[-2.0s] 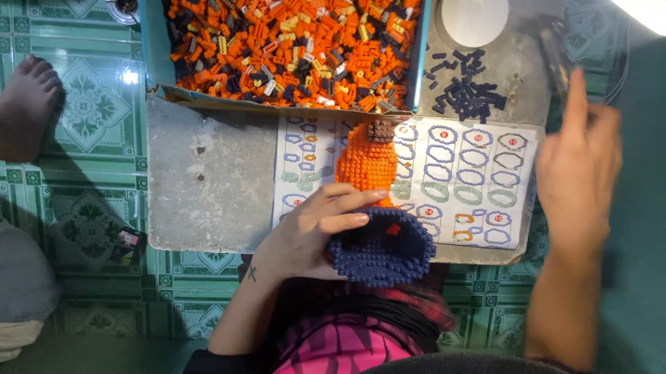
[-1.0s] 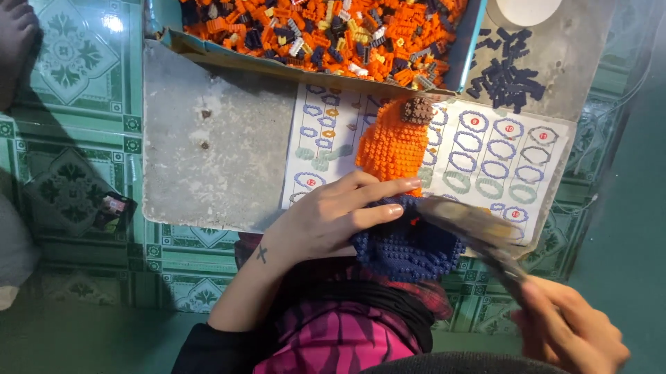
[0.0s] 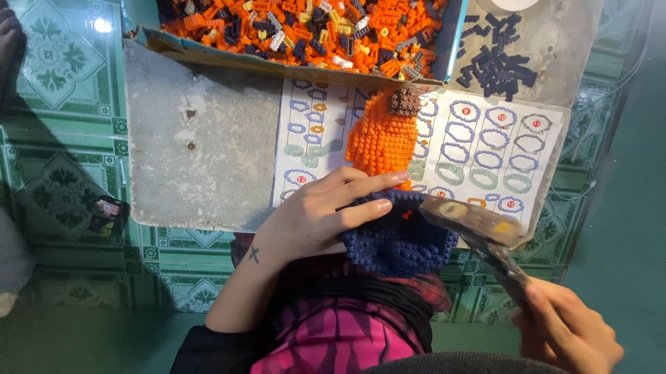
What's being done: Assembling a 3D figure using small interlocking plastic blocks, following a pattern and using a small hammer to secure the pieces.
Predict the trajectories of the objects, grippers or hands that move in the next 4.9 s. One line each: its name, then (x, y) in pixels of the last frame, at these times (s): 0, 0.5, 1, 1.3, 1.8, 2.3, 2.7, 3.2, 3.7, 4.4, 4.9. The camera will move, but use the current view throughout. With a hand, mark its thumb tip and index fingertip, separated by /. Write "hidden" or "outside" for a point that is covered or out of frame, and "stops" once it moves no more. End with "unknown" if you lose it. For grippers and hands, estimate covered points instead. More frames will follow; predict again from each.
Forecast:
small hammer: (489, 244) (492, 248) (507, 269) (510, 272) (506, 263) (491, 255) (512, 286) (506, 282) (508, 294) (475, 302) (451, 297)
right hand: (524, 311)/(521, 293) (522, 314)/(523, 297) (533, 318)/(530, 302) (534, 323)/(534, 304) (528, 315)/(526, 298) (520, 315)/(519, 294) (543, 328)/(536, 318) (542, 331)/(538, 317) (546, 343)/(546, 333) (519, 330)/(511, 311) (484, 337)/(475, 314)

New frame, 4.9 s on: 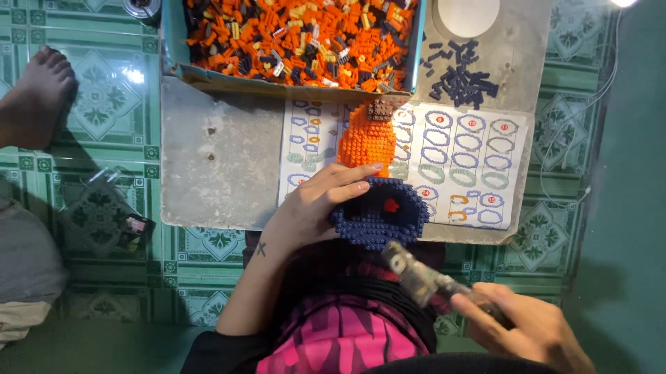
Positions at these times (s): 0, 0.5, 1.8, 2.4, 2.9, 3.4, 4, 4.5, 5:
small hammer: (442, 286) (445, 291) (407, 234) (415, 221) (418, 214) (418, 211) (422, 215) (412, 216) (401, 211)
left hand: (365, 223)/(370, 188) (365, 224)/(370, 189) (367, 227)/(372, 172) stops
right hand: (475, 322)/(464, 299) (470, 319)/(463, 298) (443, 279)/(428, 252) (454, 266)/(437, 236) (459, 267)/(445, 230) (455, 263)/(443, 225) (458, 262)/(446, 227) (451, 264)/(435, 225) (438, 264)/(427, 226)

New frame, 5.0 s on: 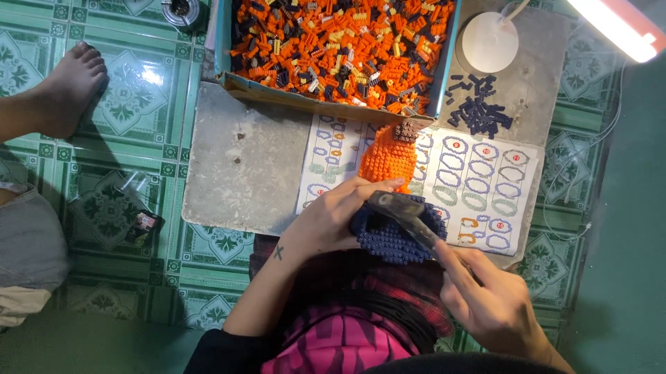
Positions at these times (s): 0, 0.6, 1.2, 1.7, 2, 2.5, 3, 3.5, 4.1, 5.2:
small hammer: (418, 226) (444, 232) (502, 190) (496, 190) (484, 185) (482, 180) (505, 205) stops
navy block figure body with orange foot: (399, 231) (393, 228) (395, 223) (375, 215) (392, 210) (409, 229) (349, 229) (327, 216) (355, 210) (391, 226)
orange and navy block leg piece: hidden hidden (432, 255) (432, 255) (432, 255) (432, 255) (432, 255) (434, 271) (436, 266) (442, 276)
left hand: (379, 243)/(391, 188) (378, 237)/(390, 189) (391, 250)/(393, 189) (383, 248)/(370, 179) (400, 250)/(391, 165) (400, 286)/(408, 166) (363, 269)/(359, 176) (335, 243)/(330, 178) (370, 236)/(336, 182) (392, 255)/(405, 195)
right hand: (450, 280)/(442, 243) (474, 276)/(466, 242) (505, 231)/(517, 201) (500, 233)/(506, 201) (487, 228)/(494, 196) (485, 232)/(490, 193) (443, 251)/(464, 208) (429, 284)/(425, 239) (423, 262)/(416, 229) (421, 261)/(420, 236)

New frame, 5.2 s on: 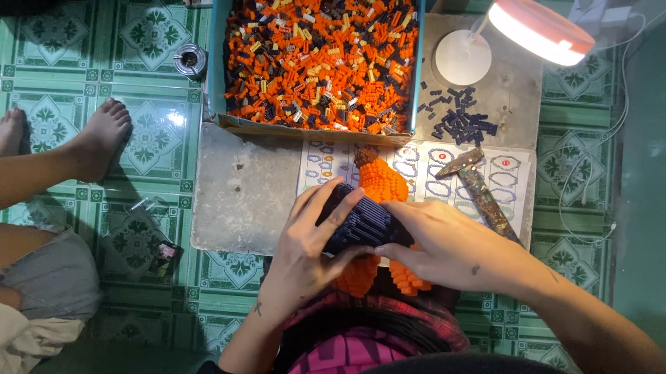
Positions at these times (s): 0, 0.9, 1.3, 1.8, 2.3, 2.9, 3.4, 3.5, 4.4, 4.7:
navy block figure body with orange foot: (358, 222) (368, 229) (380, 230) (385, 240) (385, 231) (384, 224) (385, 222) (385, 221) (384, 211) (362, 204)
orange and navy block leg piece: (409, 266) (440, 271) (452, 276) (453, 291) (456, 282) (460, 275) (462, 273) (463, 273) (447, 260) (438, 236)
left hand: (366, 251)/(361, 191) (381, 258)/(362, 188) (391, 262)/(375, 205) (392, 272)/(383, 219) (396, 262)/(384, 194) (400, 254)/(388, 204) (394, 252)/(380, 207) (394, 251)/(381, 206) (390, 250)/(375, 195) (343, 262)/(325, 177)
right hand: (388, 253)/(387, 230) (491, 255)/(417, 251) (518, 260)/(440, 263) (518, 280)/(439, 279) (528, 261)/(453, 272) (526, 252)/(462, 264) (522, 247)/(462, 261) (522, 248)/(462, 261) (501, 238)/(450, 250) (493, 213)/(442, 225)

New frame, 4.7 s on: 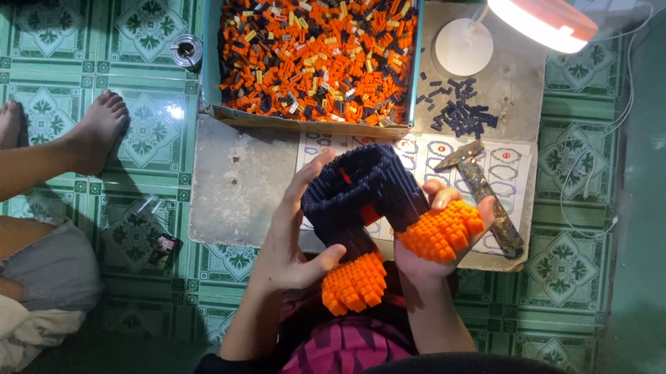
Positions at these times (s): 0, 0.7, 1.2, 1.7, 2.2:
small hammer: (483, 195) (483, 195) (483, 195) (483, 195) (479, 176)
navy block figure body with orange foot: (359, 194) (344, 190) (363, 214) (325, 199) (331, 190)
orange and navy block leg piece: (435, 226) (412, 224) (408, 224) (367, 176) (360, 156)
left hand: (339, 252)/(321, 166) (346, 245)/(319, 182) (346, 239)/(348, 230) (333, 220)/(320, 226) (355, 220)/(313, 195)
right hand: (491, 204)/(440, 215) (445, 198)/(418, 206) (424, 213)/(407, 207) (441, 197)/(449, 171) (498, 211)/(506, 179)

